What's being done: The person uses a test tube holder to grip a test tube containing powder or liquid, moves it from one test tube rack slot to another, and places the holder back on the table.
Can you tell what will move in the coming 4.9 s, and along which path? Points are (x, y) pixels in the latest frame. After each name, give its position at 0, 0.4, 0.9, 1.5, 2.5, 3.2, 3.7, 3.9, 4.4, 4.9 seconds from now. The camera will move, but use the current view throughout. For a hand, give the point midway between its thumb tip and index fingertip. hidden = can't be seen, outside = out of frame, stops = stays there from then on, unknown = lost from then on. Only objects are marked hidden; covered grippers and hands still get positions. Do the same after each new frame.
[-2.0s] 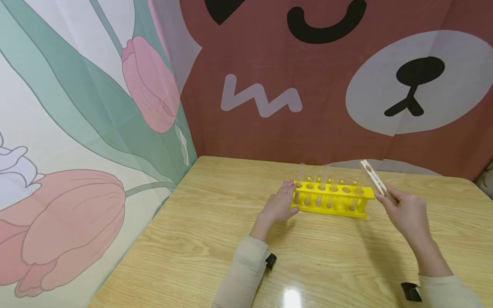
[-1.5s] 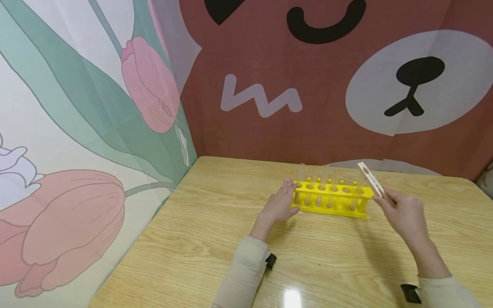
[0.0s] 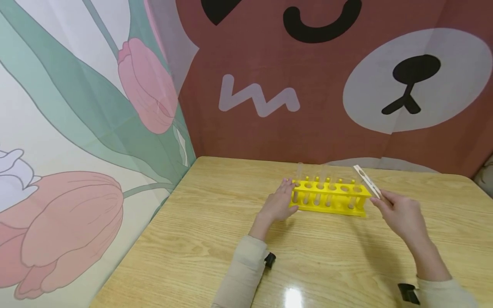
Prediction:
wooden test tube holder: (371, 185) (363, 188) (360, 191) (356, 192) (353, 192) (351, 191) (350, 190) stops
right hand: (378, 194) (371, 199) (368, 203) (366, 204) (364, 203) (363, 202) (361, 199) (360, 199) stops

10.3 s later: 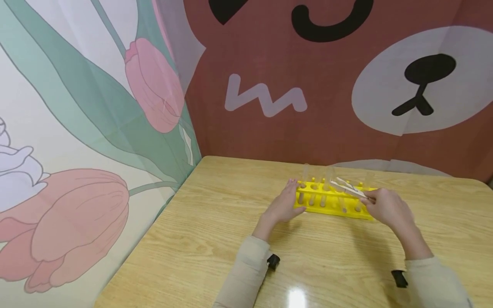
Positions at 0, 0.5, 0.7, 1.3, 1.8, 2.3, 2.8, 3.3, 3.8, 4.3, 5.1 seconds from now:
left hand: (306, 195) (309, 181) (324, 179) (348, 174) (340, 175) (343, 170) (347, 160) (348, 164) (350, 170) (350, 170) (351, 166)
right hand: (364, 198) (365, 198) (365, 198) (366, 198) (365, 199) (368, 198) (371, 199) (368, 200) (365, 201) (364, 199) (359, 207)

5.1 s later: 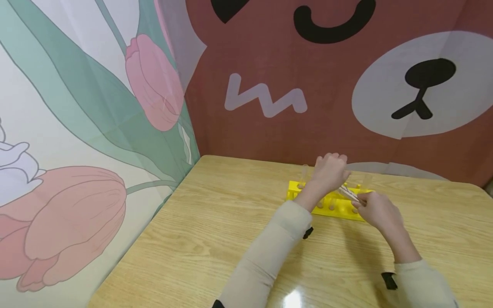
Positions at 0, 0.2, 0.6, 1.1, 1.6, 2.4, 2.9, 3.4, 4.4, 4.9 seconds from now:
left hand: (350, 168) (335, 157) (312, 163) (310, 172) (306, 182) (306, 192) stops

